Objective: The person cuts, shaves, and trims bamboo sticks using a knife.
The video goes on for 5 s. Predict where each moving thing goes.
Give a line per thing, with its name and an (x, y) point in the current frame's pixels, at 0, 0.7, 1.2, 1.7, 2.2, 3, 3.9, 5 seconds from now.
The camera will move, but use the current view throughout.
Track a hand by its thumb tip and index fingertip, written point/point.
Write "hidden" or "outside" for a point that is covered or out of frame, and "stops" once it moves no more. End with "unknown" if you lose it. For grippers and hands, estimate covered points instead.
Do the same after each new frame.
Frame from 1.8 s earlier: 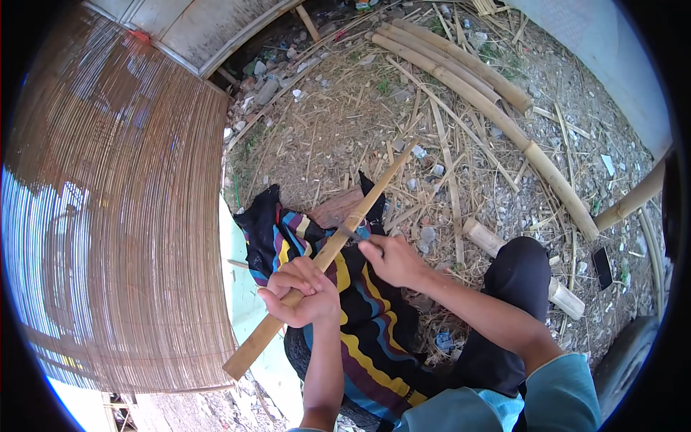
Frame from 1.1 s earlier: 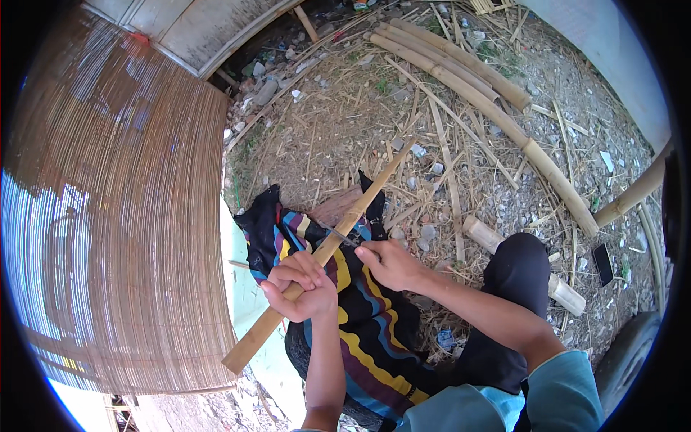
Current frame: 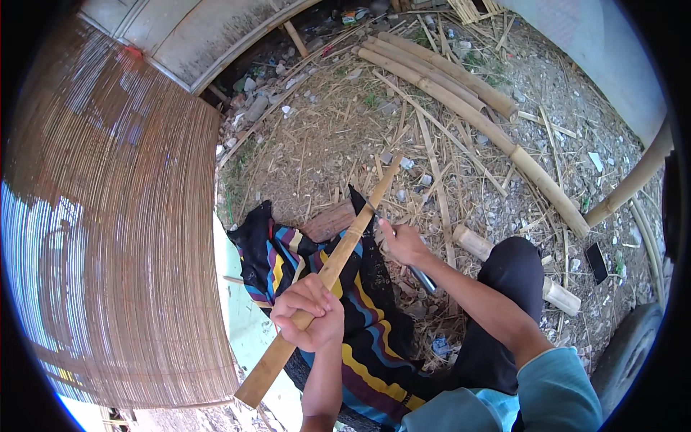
flat bamboo strip: (330, 272) (299, 274) (293, 277) (289, 276) (281, 279) (284, 285) (284, 281) (278, 279)
knife with metal handle: (395, 242) (358, 258) (358, 252) (343, 263) (358, 250) (368, 254) (360, 249) (342, 259)
left hand: (266, 317)/(314, 310) (207, 320)/(256, 321) (207, 317)/(251, 319) (204, 316)/(246, 318) (205, 315)/(245, 318) (215, 318)/(258, 318) (212, 316)/(252, 317) (207, 313)/(244, 318)
right hand: (382, 218)/(387, 243) (343, 255)/(349, 262) (339, 242)/(349, 254) (328, 261)/(335, 264) (345, 245)/(358, 255) (349, 236)/(358, 249) (347, 240)/(358, 249) (327, 255)/(339, 263)

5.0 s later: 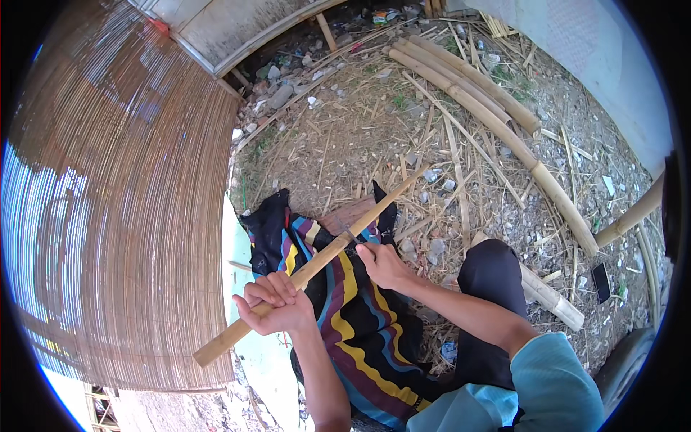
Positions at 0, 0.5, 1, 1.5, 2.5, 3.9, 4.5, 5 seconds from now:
flat bamboo strip: (313, 266) (313, 273) (317, 271) (316, 271) (297, 256) (354, 283) (347, 289) (358, 288)
knife with metal handle: (370, 253) (362, 261) (374, 264) (365, 267) (394, 241) (392, 286) (443, 254) (419, 265)
left hand: (229, 298)/(271, 305) (235, 299)/(274, 308) (237, 303)/(278, 310) (234, 302)/(275, 305) (215, 285)/(248, 262) (278, 317)/(322, 322) (286, 333)/(335, 322) (331, 307)/(358, 301)
right hand: (357, 247)/(366, 256) (352, 259)/(362, 261) (368, 256)/(372, 259) (357, 262)/(366, 261) (379, 225)/(387, 245) (376, 290)/(387, 281) (430, 243)/(436, 248) (410, 260)/(412, 263)

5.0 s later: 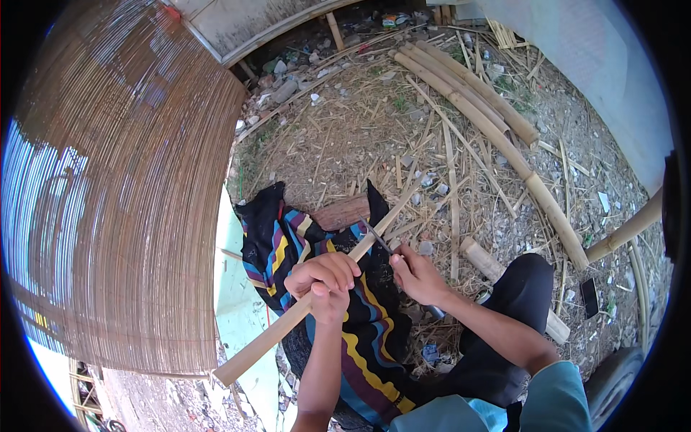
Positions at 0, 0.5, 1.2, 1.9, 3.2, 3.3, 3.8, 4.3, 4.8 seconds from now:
flat bamboo strip: (334, 272) (339, 269) (322, 260) (326, 265) (328, 264) (324, 266) (310, 259) (326, 270) (325, 266)
knife with metal handle: (401, 261) (404, 250) (375, 260) (395, 247) (396, 243) (380, 254) (368, 255) (377, 251) (397, 243)
left hand: (305, 286)/(334, 285) (286, 281)/(326, 291) (257, 267)/(296, 284) (262, 273)/(303, 287) (266, 270)/(303, 287) (263, 273)/(299, 292) (243, 264)/(278, 282) (262, 277)/(298, 296) (259, 273)/(294, 291)
right hand: (392, 255)/(394, 259) (390, 239)/(396, 248) (362, 259)/(371, 260) (377, 232)/(384, 240) (382, 229)/(386, 242) (372, 245)/(376, 252) (355, 246)/(363, 253) (365, 241)/(374, 249) (385, 228)/(390, 242)

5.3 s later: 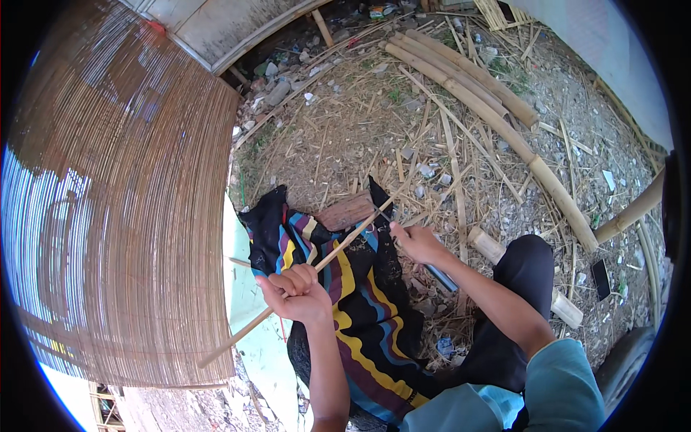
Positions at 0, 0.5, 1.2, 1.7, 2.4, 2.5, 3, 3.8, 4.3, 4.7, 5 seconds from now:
flat bamboo strip: (316, 269) (362, 282) (366, 286) (377, 285) (383, 291) (384, 291) (388, 289) (398, 292) (370, 217) (392, 225) (404, 208)
knife with metal handle: (409, 240) (414, 247) (419, 246) (425, 244) (427, 244) (428, 245) (428, 254) (423, 269) (458, 246) (447, 245) (438, 239)
black cloth with colorful stripes: (343, 307) (343, 307) (332, 305) (260, 241) (275, 177) (286, 178) (347, 237) (341, 251) stops
left hand: (253, 279)/(288, 295) (365, 304)/(367, 301) (280, 295)/(277, 296) (138, 189)/(143, 185) (105, 115)/(121, 100) (122, 119)/(136, 107) (386, 266)/(381, 264) (407, 281)/(410, 288) (391, 259)/(392, 259) (408, 245)/(412, 256) (423, 250)/(422, 258)
right hand: (392, 222)/(403, 246) (392, 225)/(406, 238) (400, 218)/(407, 229) (408, 217)/(412, 227) (410, 220)/(418, 230) (411, 219)/(416, 229) (409, 232)/(414, 241) (403, 270)/(422, 273) (442, 228)/(443, 241) (433, 249)/(442, 244) (426, 245)/(441, 232)

